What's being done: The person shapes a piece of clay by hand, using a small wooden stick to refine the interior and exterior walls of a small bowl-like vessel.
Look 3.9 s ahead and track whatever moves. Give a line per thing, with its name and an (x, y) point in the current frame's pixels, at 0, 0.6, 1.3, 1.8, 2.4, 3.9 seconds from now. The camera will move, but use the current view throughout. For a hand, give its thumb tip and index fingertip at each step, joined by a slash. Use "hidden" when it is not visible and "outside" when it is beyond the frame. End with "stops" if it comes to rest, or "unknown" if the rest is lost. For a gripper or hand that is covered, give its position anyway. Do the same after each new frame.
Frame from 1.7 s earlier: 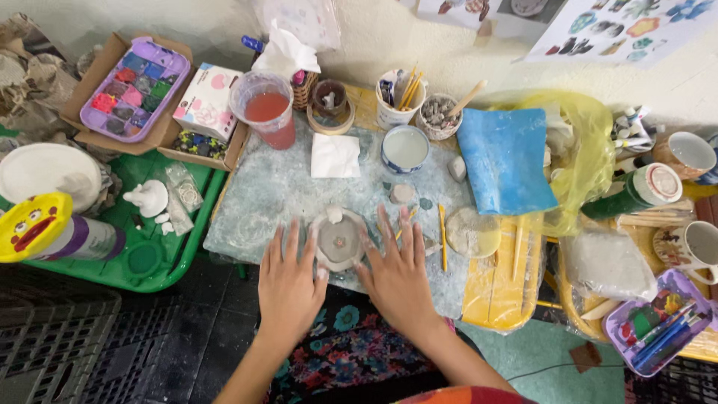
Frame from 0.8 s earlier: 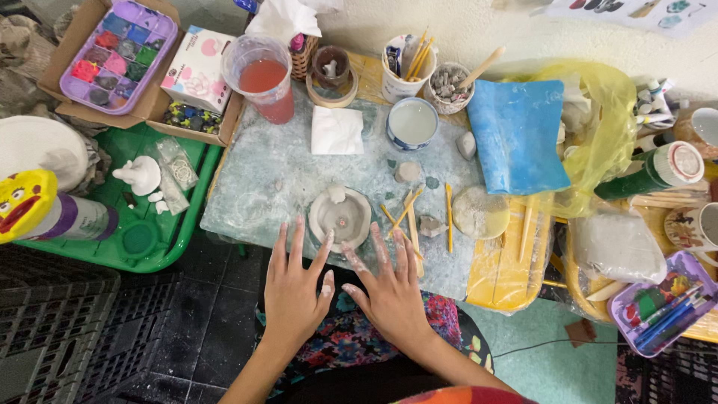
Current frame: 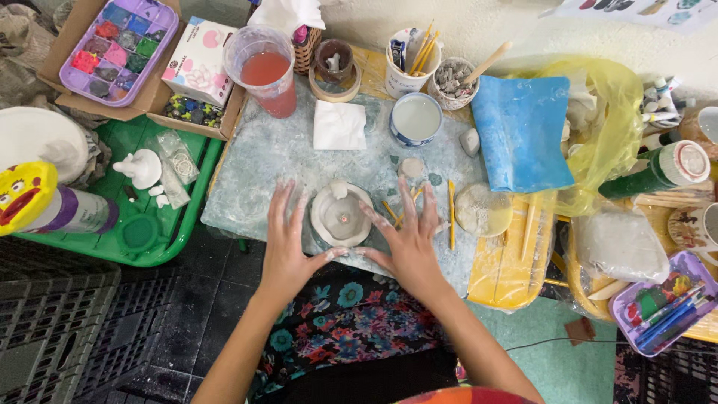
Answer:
left hand: (342, 250)/(301, 191) (351, 253)/(289, 195) (348, 265)/(322, 221) (295, 190)/(315, 168) (287, 195)/(312, 165) (285, 169)/(328, 143)
right hand: (361, 249)/(365, 207) (367, 248)/(397, 183) (366, 260)/(383, 209) (361, 251)/(378, 213) (365, 173)/(354, 181) (345, 203)/(364, 161)

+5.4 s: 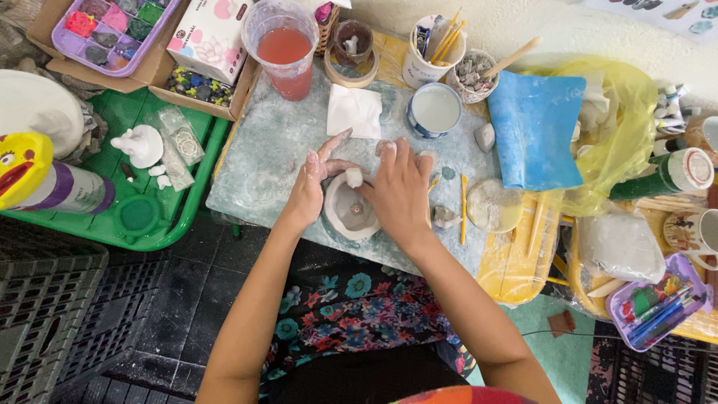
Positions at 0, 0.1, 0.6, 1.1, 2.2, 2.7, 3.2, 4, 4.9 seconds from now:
left hand: (308, 150)/(348, 132) (308, 150)/(349, 133) (309, 150)/(349, 136) (316, 182)/(343, 151) (378, 237)/(366, 203) (375, 229)/(378, 204) (363, 227)/(362, 202) (359, 221)/(359, 193) (346, 226)/(344, 191)
right hand: (358, 191)/(384, 149) (359, 190)/(383, 149) (380, 206)/(392, 169) (376, 226)/(382, 201) (442, 229)/(456, 223) (450, 229)/(467, 223) (451, 228)/(466, 219) stops

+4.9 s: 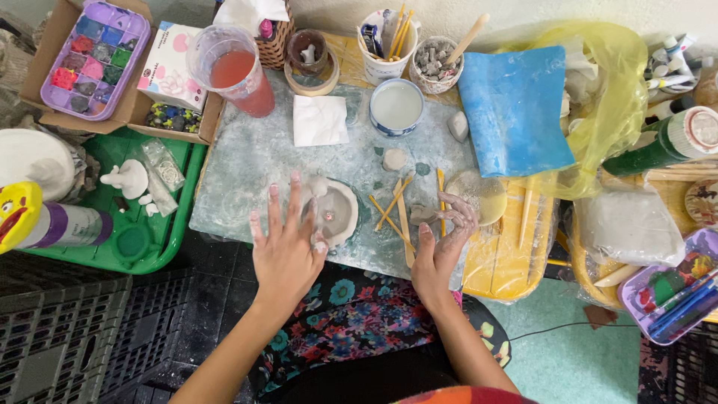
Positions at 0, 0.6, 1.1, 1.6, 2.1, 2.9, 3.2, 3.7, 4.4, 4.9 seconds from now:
left hand: (317, 236)/(313, 202) (305, 231)/(322, 204) (306, 237)/(329, 211) (313, 248)/(308, 207) (332, 259)/(274, 181) (330, 258)/(299, 185) (330, 258)/(298, 184) (303, 228)/(302, 176) (312, 219)/(325, 180) (306, 220)/(323, 179)
right hand: (424, 223)/(437, 216) (423, 224)/(436, 214) (426, 226)/(442, 212) (358, 250)/(362, 236) (336, 261)/(333, 236) (335, 255)/(333, 229) (334, 255)/(330, 225) (342, 222)/(366, 209) (322, 211)/(340, 173) (325, 206)/(333, 169)

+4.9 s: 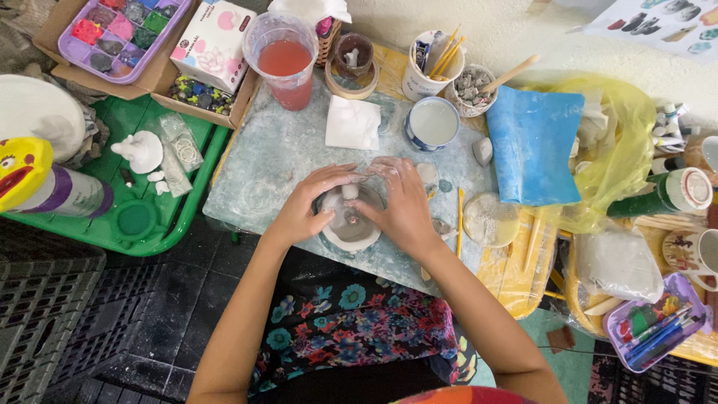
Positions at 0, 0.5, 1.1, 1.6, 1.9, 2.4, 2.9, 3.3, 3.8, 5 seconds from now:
left hand: (332, 216)/(356, 177) (342, 216)/(355, 175) (349, 204)/(358, 176) (342, 199)/(355, 176) (341, 200)/(355, 177) (340, 197)/(351, 173) (337, 220)/(330, 170) (346, 223)/(337, 181) (343, 226)/(336, 183) (334, 214)/(334, 176)
right hand: (354, 204)/(372, 169) (364, 208)/(371, 178) (364, 203)/(375, 177) (359, 203)/(370, 176) (349, 207)/(361, 173) (348, 210)/(352, 185) (366, 214)/(364, 179) (355, 224)/(359, 184) (354, 223)/(356, 185) (357, 199)/(349, 183)

